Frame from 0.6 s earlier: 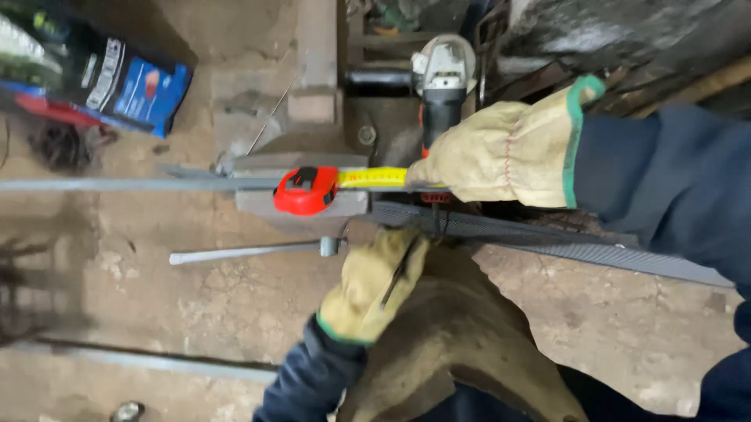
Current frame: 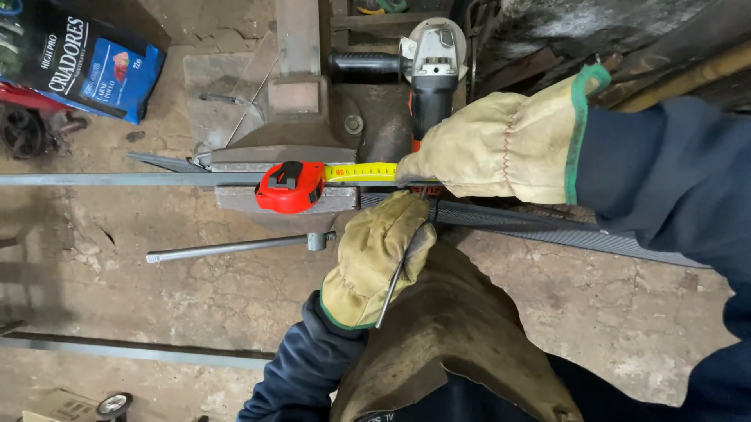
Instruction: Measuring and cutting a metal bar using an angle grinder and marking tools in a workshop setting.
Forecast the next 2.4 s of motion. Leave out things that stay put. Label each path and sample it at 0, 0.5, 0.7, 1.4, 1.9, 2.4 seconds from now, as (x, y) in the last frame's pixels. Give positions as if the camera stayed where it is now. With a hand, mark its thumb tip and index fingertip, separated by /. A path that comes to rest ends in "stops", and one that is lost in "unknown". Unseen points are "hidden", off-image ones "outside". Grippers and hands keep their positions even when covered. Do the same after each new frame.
red tape measure with yellow blade: (291, 186) (290, 185) (290, 186) (314, 191) (310, 244) (307, 375)
thin metal scriber: (395, 281) (400, 275) (404, 275) (313, 218) (300, 255) (308, 386)
left hand: (430, 225)/(421, 211) (436, 221)/(424, 204) (435, 225)/(423, 204) (327, 219)/(329, 184) (313, 266)/(323, 234) (311, 390)/(313, 370)
right hand: (396, 99)/(410, 84) (420, 99)/(426, 84) (411, 118)/(415, 104) (384, 223)/(384, 198) (530, 243)/(501, 227) (497, 308)/(490, 294)

